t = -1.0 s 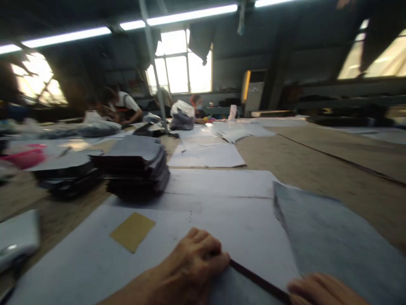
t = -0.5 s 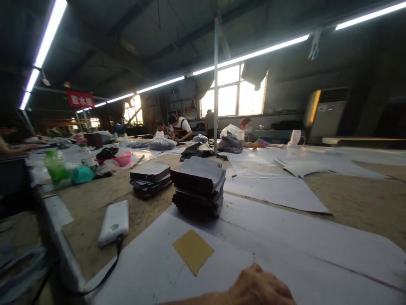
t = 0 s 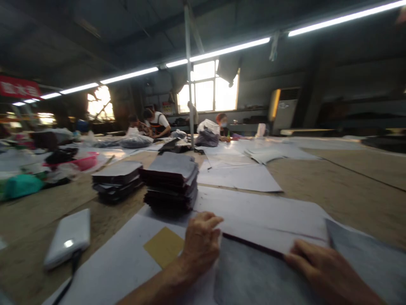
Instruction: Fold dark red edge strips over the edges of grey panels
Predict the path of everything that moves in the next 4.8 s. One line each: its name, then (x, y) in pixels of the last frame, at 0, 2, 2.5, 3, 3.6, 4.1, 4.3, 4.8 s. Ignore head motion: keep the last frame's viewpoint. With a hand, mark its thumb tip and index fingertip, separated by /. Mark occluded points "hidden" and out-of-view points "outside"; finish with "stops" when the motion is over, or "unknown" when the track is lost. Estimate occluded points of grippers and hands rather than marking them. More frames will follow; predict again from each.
left hand: (218, 233)/(226, 224) outside outside/(353, 304) outside outside outside outside outside

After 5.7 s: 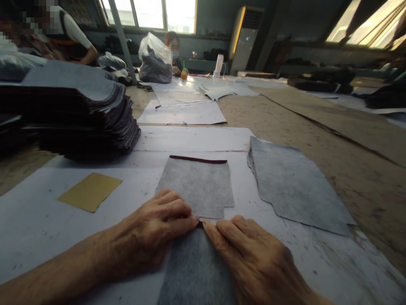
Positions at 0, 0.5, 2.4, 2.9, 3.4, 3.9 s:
grey panel with dark red edge: (197, 271) (193, 269) (272, 296) (278, 297) (286, 303) outside
left hand: (179, 225)/(204, 226) (160, 245)/(191, 239) (262, 250)/(279, 235) (282, 251)/(309, 259) (282, 269)/(336, 279) (286, 276)/(324, 280)
right hand: (224, 247)/(203, 228) (223, 250)/(195, 221) (338, 293)/(324, 290) outside/(327, 284) outside/(320, 282) outside/(337, 279)

